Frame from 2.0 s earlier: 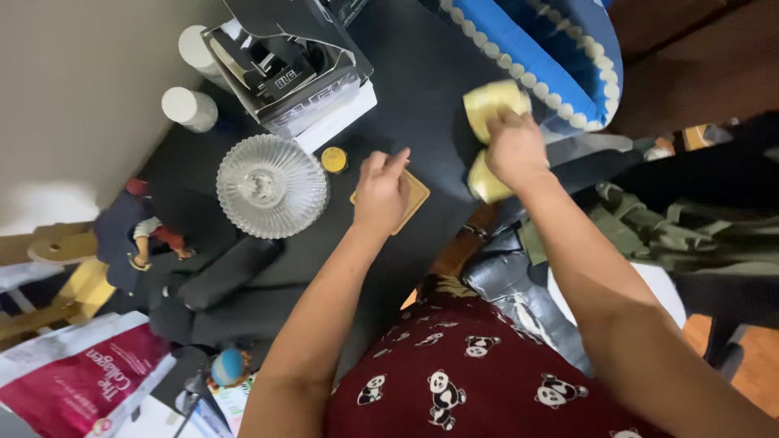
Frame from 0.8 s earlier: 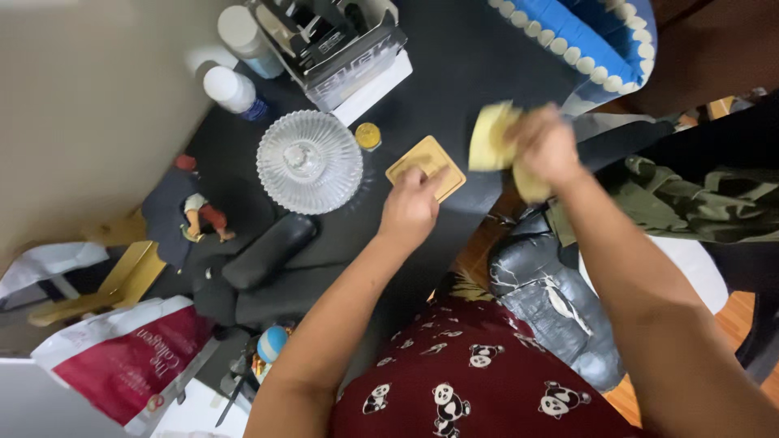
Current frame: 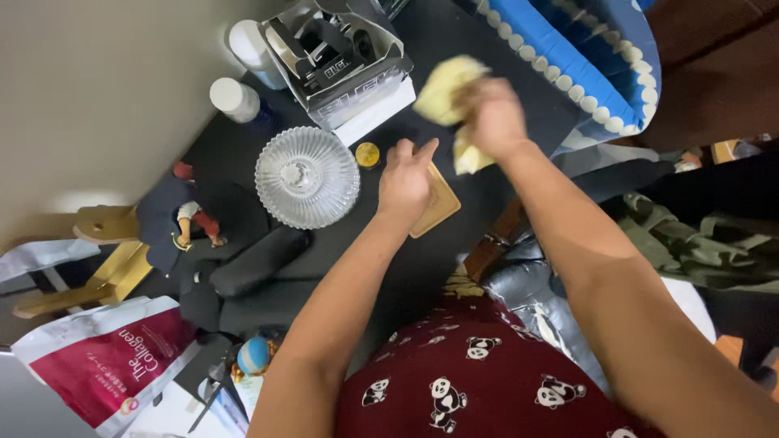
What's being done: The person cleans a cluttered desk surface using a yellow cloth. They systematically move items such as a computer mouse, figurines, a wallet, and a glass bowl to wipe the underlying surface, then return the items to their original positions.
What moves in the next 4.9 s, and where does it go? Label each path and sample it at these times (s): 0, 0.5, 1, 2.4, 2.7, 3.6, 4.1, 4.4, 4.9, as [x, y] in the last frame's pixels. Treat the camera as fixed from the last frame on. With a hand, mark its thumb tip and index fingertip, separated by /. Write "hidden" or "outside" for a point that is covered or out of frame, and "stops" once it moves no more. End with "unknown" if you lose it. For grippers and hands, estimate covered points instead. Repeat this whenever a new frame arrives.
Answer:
yellow cloth: [456, 107] [499, 141] [499, 141] [473, 56] [461, 23] [514, 106] stops
large open black cardboard box: [341, 67] [341, 67] [341, 67] [341, 67] [341, 67] [351, 46] outside outside outside
left hand: [423, 174]/[435, 143] [452, 134]/[460, 100] outside [457, 54]/[419, 10] [425, 130]/[431, 81] [264, 39]/[313, 21] outside outside outside/[396, 7]
right hand: [474, 124]/[462, 107] [468, 57]/[467, 45] outside [477, 55]/[454, 47] [470, 35]/[447, 7] [418, 3]/[388, 34] outside outside outside

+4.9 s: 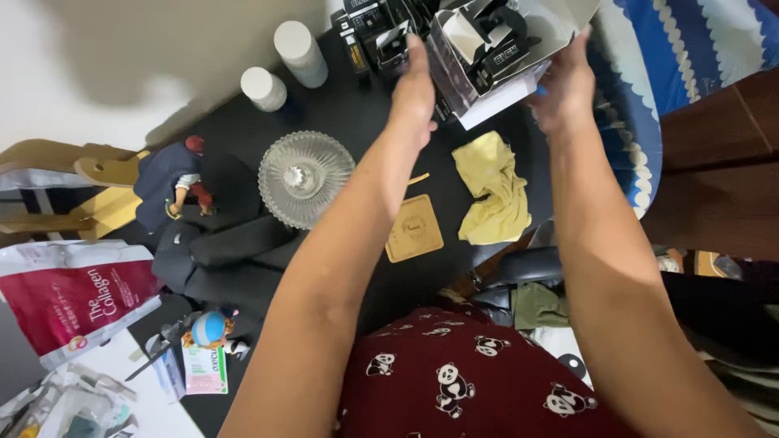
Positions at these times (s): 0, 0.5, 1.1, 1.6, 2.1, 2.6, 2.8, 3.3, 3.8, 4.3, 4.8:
yellow cloth: [492, 191] [495, 180] [499, 181] [499, 180] [488, 184] [403, 103] [408, 143] [481, 181] [480, 165] stops
large open black cardboard box: [497, 55] [519, 43] stops
small open black-and-white box: [392, 49] [392, 49] [392, 49] [392, 49] [399, 48] [332, 46] [342, 62] [356, 82] [370, 87] stops
black box with yellow label: [368, 21] [368, 21] [368, 21] [368, 21] [368, 21] [368, 21] [368, 21] [368, 21] [412, 14] [420, 5] [417, 1]
slim black and gold box: [351, 44] [353, 39] [355, 34] [381, 8] [364, 25] hidden hidden hidden hidden hidden hidden
left hand: [411, 40]/[424, 65] [391, 78]/[377, 32] [377, 68]/[374, 44] [384, 32]/outside [404, 72]/[388, 47] [348, 74]/[322, 39] [352, 87]/[332, 43] [344, 86]/[322, 58] [433, 58]/[394, 22] [431, 56]/[397, 8] [438, 47]/outside
right hand: [579, 41]/[540, 37] [510, 190]/[496, 174] [506, 191]/[497, 170] [506, 188]/[498, 166] [500, 188]/[488, 174] [397, 97]/[394, 74] [402, 123]/[398, 114] [490, 178]/[472, 168] [495, 172]/[478, 157] stops

